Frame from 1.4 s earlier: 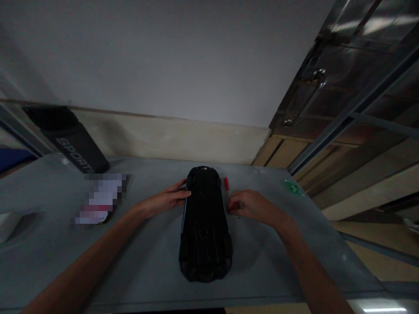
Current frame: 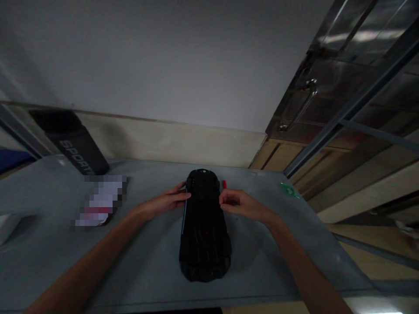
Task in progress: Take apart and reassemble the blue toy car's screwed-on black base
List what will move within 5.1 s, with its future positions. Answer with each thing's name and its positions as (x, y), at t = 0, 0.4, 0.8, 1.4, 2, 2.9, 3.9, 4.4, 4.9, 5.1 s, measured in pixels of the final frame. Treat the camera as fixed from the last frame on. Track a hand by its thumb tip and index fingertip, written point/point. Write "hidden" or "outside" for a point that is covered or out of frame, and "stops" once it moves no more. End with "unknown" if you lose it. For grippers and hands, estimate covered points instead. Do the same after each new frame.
left hand: (191, 196)/(192, 180) (191, 195)/(194, 181) (190, 196)/(192, 180) (191, 196)/(194, 181) (191, 196)/(194, 181) (190, 197)/(198, 184) (171, 220)/(171, 222) (175, 214)/(172, 220) (189, 205)/(186, 210) (189, 206)/(186, 209)
right hand: (218, 208)/(221, 208) (216, 208)/(225, 203) (240, 220)/(239, 223) (240, 216)/(238, 222) (241, 212)/(239, 216) (195, 200)/(195, 205) (219, 180)/(219, 185) (226, 177)/(223, 179) stops

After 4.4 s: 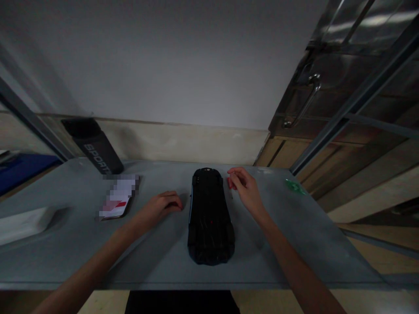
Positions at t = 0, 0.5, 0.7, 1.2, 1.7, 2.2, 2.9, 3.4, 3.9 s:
left hand: (184, 207)/(181, 213) (196, 198)/(194, 203) (196, 199)/(193, 203) (196, 199)/(192, 199) (194, 177)/(191, 166) (197, 192)/(197, 175) stops
right hand: (230, 173)/(227, 175) (231, 173)/(228, 175) (229, 175)/(226, 176) (228, 176)/(224, 178) (228, 183)/(226, 180) stops

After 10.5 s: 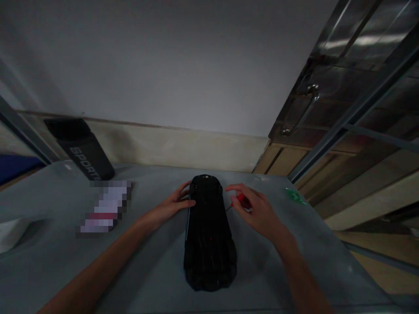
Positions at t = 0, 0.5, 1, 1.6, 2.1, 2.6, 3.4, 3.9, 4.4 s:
small red-handled screwdriver: (239, 199) (241, 196) (211, 203) (198, 198) (194, 194) (191, 193) hidden hidden hidden
right hand: (232, 197)/(224, 192) (233, 193)/(229, 193) (202, 202)/(205, 209) (186, 203)/(190, 206) (185, 200)/(187, 201) (190, 195)/(193, 197) (188, 200)/(185, 202) stops

